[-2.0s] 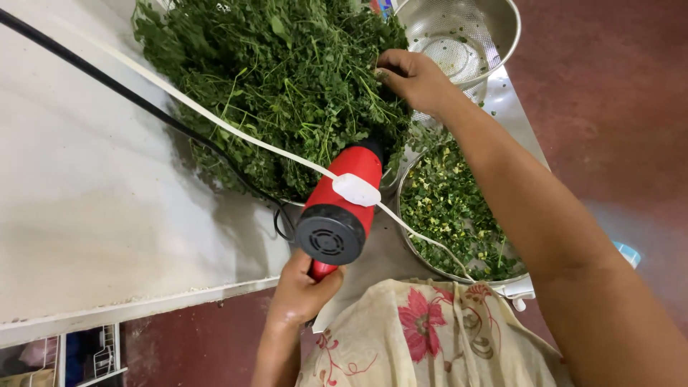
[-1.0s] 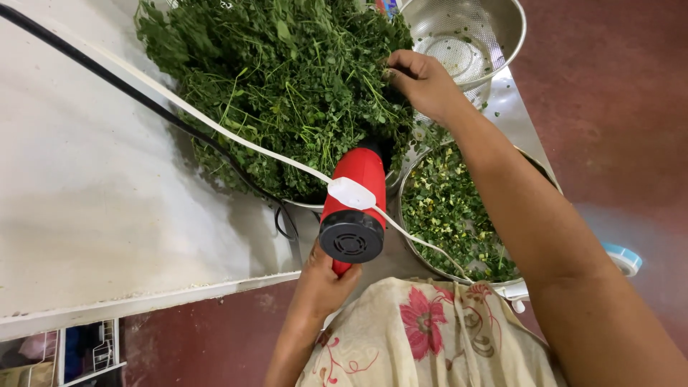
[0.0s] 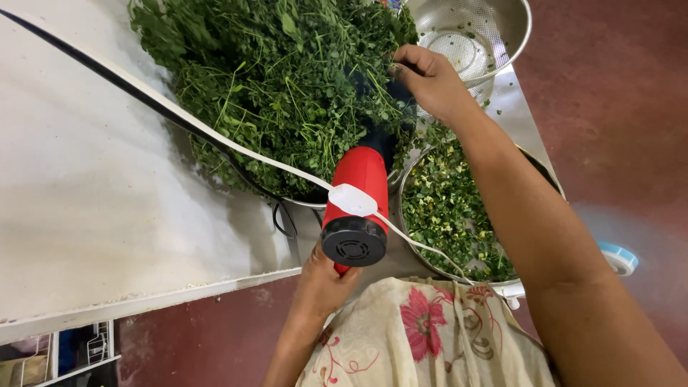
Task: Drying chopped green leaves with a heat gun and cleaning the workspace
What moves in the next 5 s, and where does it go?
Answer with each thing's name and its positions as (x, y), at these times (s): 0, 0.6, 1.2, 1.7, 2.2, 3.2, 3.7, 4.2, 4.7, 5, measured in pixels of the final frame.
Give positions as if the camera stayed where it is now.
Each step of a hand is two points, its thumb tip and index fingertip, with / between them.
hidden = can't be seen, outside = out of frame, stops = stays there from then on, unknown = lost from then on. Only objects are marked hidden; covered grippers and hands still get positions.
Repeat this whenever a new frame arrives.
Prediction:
red and black heat gun: (357, 209) (323, 247) (318, 297) (355, 288) (373, 264) (378, 269) (374, 273) stops
bunch of leafy green stems: (284, 86) (285, 81) (282, 108) (284, 114) (315, 133) stops
chopped green leaves: (456, 215) (456, 215) (456, 215) (456, 215) (456, 215) (486, 204) (487, 203) (477, 204) stops
left hand: (356, 262)/(353, 234) (314, 336)/(317, 316) (307, 362)/(308, 338) (335, 347)/(334, 301) (367, 319)/(345, 280) (378, 323)/(359, 282) (371, 324)/(352, 293) stops
right hand: (393, 66)/(391, 72) (396, 63)/(393, 71) (382, 115)/(358, 65) (384, 124)/(368, 79) (467, 212)/(467, 196) (450, 250)/(455, 210) (444, 244)/(438, 209) (485, 231)/(488, 207) (492, 227)/(507, 207) (469, 244)/(470, 209)

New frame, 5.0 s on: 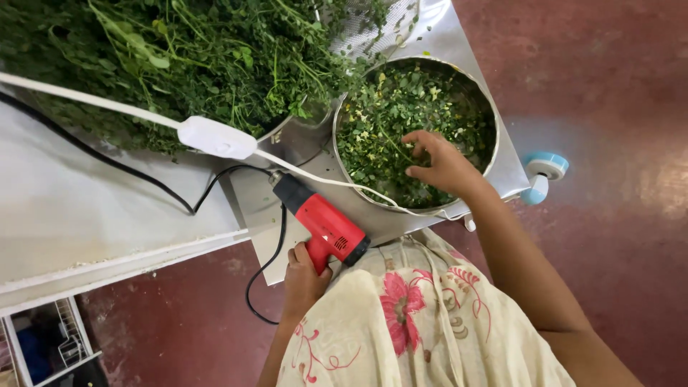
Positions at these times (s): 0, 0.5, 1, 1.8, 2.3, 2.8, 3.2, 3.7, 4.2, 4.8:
red and black heat gun: (325, 223) (324, 223) (324, 224) (324, 224) (325, 224) (325, 226) (308, 242) (305, 209) (296, 177) (305, 199)
left hand: (327, 269)/(305, 245) (326, 270)/(305, 247) (327, 269)/(306, 249) (327, 272)/(305, 246) (326, 270)/(305, 245) (325, 272)/(305, 245) (315, 285)/(298, 265) (314, 257)/(318, 247) (295, 227)/(312, 214) (303, 247)/(304, 231)
right hand: (407, 175)/(404, 139) (395, 148)/(388, 134) (411, 157)/(406, 120) (391, 164)/(390, 155) (378, 159)/(371, 130) (362, 144)/(354, 125) (382, 160)/(373, 150) (425, 149)/(417, 139) (390, 147)/(398, 130) (415, 138)/(418, 118)

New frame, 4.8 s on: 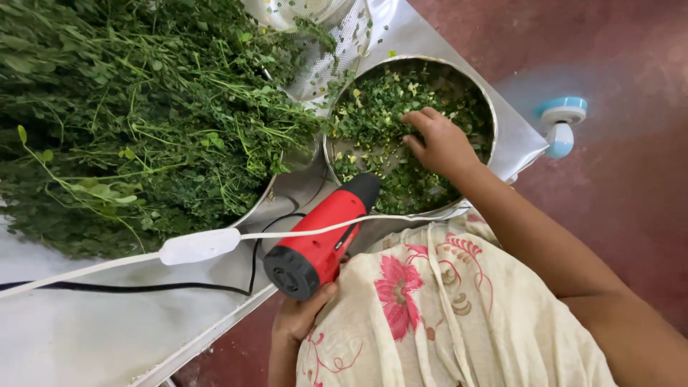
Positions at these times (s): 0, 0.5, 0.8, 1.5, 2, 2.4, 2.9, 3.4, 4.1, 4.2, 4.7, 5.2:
red and black heat gun: (320, 236) (306, 225) (311, 222) (323, 226) (326, 225) (324, 223) (319, 222) (315, 213) (341, 213) stops
left hand: (332, 285)/(331, 266) (326, 267)/(331, 251) (333, 266)/(335, 263) (338, 272)/(343, 252) (341, 271)/(343, 251) (341, 269)/(342, 252) (338, 268)/(338, 249) (338, 255)/(338, 256) (359, 261)/(349, 236) (362, 260)/(351, 235) (357, 259)/(352, 240) (361, 263)/(349, 235)
right hand: (407, 139)/(404, 120) (424, 132)/(431, 135) (426, 137)/(426, 136) (430, 137)/(425, 136) (428, 138)/(425, 136) (419, 140)/(419, 132) (406, 147)/(404, 137) (402, 155)/(400, 132) (415, 146)/(416, 125) stops

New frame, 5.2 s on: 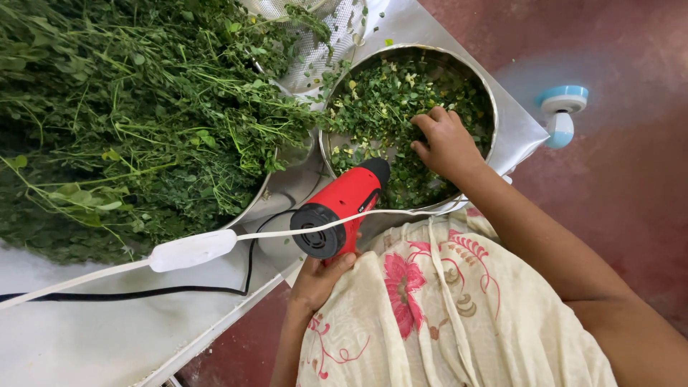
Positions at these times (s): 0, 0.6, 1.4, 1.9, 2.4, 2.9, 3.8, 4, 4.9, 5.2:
red and black heat gun: (339, 209) (309, 214) (345, 224) (349, 222) (345, 222) (345, 222) (352, 221) (347, 220) (324, 221) (327, 220)
left hand: (361, 260)/(348, 231) (333, 259)/(337, 250) (353, 275)/(353, 256) (354, 275)/(360, 256) (354, 274)/(353, 255) (354, 272)/(351, 254) (357, 272)/(356, 253) (356, 271)/(354, 253) (341, 270)/(337, 254) (343, 270)/(340, 253)
right hand: (415, 143)/(414, 121) (395, 190)/(380, 146) (437, 123)/(431, 108) (433, 129)/(438, 125) (431, 129)/(435, 125) (443, 125)/(428, 122) (447, 128)/(432, 127) (447, 137)/(431, 128) (411, 154)/(405, 115) (410, 132)/(399, 117)

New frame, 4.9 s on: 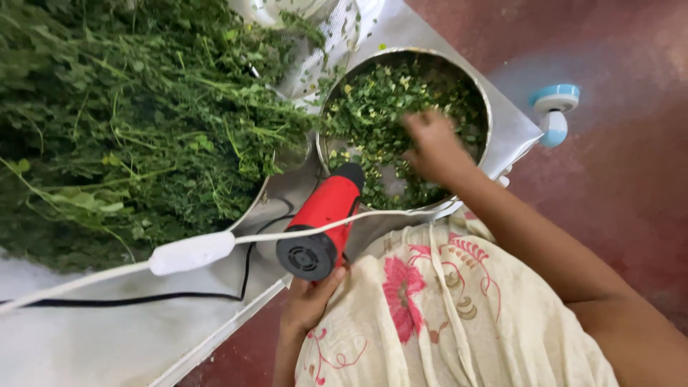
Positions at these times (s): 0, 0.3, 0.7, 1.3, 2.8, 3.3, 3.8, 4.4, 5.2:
red and black heat gun: (323, 224) (326, 222) (347, 223) (345, 273) (360, 232) hidden hidden hidden outside
left hand: (341, 271)/(337, 256) (343, 271)/(339, 255) (360, 277)/(355, 265) (348, 328)/(338, 301) (352, 273)/(336, 245) unknown
right hand: (407, 155)/(400, 117) (405, 132)/(394, 118) (417, 133)/(407, 118) (423, 148)/(415, 144) (441, 230)/(431, 222) (545, 297)/(536, 294) outside outside outside

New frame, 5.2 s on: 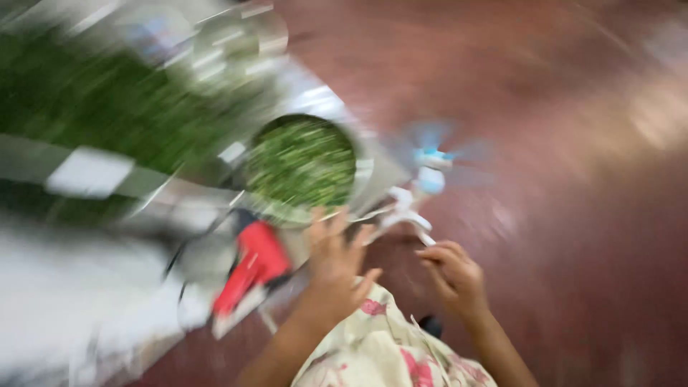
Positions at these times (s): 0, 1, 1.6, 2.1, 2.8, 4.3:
left hand: (378, 265)/(371, 225) (135, 253)/(83, 237) outside outside outside unknown
right hand: (428, 258)/(421, 255) (189, 236)/(181, 237) outside outside outside unknown

